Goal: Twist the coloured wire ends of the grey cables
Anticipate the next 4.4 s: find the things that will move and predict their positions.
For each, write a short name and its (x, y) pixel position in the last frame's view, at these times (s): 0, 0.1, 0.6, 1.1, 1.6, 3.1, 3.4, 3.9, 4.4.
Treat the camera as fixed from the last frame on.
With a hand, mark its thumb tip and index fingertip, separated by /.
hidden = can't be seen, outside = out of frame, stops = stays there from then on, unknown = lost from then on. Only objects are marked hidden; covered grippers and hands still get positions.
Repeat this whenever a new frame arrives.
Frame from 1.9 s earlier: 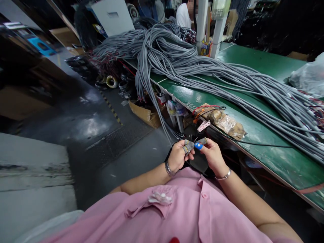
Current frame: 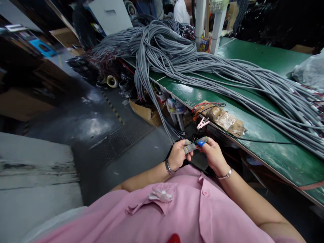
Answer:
grey cable with coloured wire ends: (194, 146) (195, 145) (194, 136) (195, 134) (194, 135) (194, 135) (194, 140) (193, 135) (195, 134)
left hand: (195, 146)/(192, 149) (194, 145)/(192, 148) (193, 136)/(193, 139) (194, 134)/(195, 135) (194, 135)/(195, 137) (193, 135)/(195, 136) (194, 139)/(194, 142) (194, 134)/(193, 138) (195, 134)/(194, 137)
right hand: (199, 143)/(200, 144) (202, 141)/(202, 143) (211, 122)/(201, 127) (211, 118)/(203, 123) (214, 119)/(202, 125) (213, 119)/(202, 123) (209, 121)/(202, 125) (208, 122)/(204, 126) (208, 119)/(202, 123)

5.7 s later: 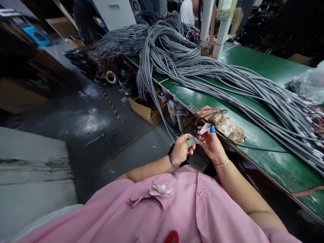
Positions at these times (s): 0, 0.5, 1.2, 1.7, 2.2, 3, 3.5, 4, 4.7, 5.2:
grey cable with coloured wire ends: (195, 140) (195, 148) (195, 147) (192, 145) (190, 143) (192, 144) (192, 143) (191, 143) (191, 143) (194, 147)
left hand: (196, 140)/(193, 143) (200, 151)/(198, 152) (200, 148)/(199, 154) (195, 145)/(195, 148) (191, 143)/(193, 144) (195, 144)/(195, 146) (194, 143)/(195, 145) (192, 142)/(193, 146) (192, 142)/(192, 146) (196, 147)/(195, 151)
right hand: (211, 128)/(202, 132) (197, 146)/(197, 148) (199, 144)/(199, 146) (196, 142)/(196, 144) (195, 142)/(197, 143) (197, 141)/(198, 142) (198, 141)/(198, 142) (197, 142)/(198, 143) (201, 141)/(200, 144) (199, 142)/(200, 145)

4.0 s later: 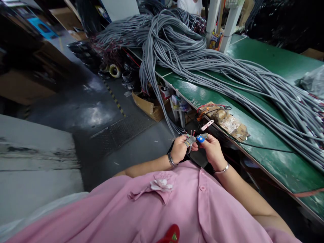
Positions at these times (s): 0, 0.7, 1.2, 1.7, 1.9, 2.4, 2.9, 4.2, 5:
grey cable with coloured wire ends: (193, 138) (193, 139) (196, 143) (196, 143) (196, 142) (198, 136) stops
left hand: (195, 138)/(195, 142) (194, 138)/(194, 142) (198, 143)/(197, 147) (198, 143)/(197, 147) (197, 142)/(196, 146) (198, 136)/(197, 137) stops
right hand: (199, 138)/(200, 140) (203, 137)/(202, 141) (201, 138)/(202, 141) (200, 139)/(201, 142) (200, 139)/(201, 141) (216, 121)/(206, 126) (214, 122)/(208, 126) (217, 120)/(206, 126) (215, 124)/(207, 128)

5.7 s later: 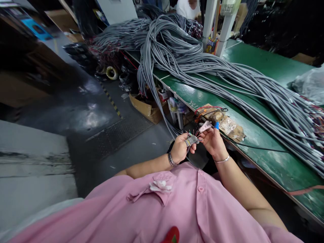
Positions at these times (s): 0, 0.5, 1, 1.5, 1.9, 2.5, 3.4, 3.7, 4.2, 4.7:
left hand: (195, 137)/(196, 140) (196, 133)/(196, 137) (195, 138)/(195, 141) (198, 143)/(196, 146) (198, 144)/(197, 148) (194, 138)/(194, 141) (196, 135)/(197, 137) (197, 136)/(198, 138) (196, 138)/(196, 141) (197, 134)/(197, 138)
right hand: (215, 124)/(205, 128) (210, 125)/(205, 128) (204, 131)/(199, 136) (201, 139)/(200, 140) (198, 141)/(198, 141) (197, 138)/(198, 138) (213, 125)/(204, 129) stops

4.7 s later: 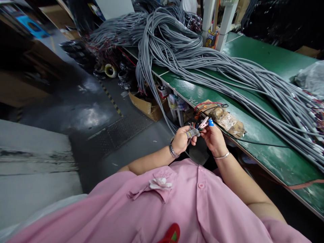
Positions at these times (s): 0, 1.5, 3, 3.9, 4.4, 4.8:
grey cable with coloured wire ends: (195, 132) (195, 131) (194, 130) (197, 147) (196, 154) hidden
left hand: (197, 130)/(197, 134) (198, 130)/(196, 133) (195, 131)/(195, 130) (192, 145)/(193, 134) unknown
right hand: (211, 121)/(206, 125) (213, 120)/(204, 124) (213, 122)/(206, 126) (216, 134)/(211, 135) unknown

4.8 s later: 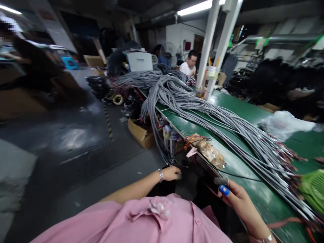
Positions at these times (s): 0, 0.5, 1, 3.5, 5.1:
bunch of grey cables with coloured wire ends: hidden hidden (254, 166) (154, 158) (153, 168)

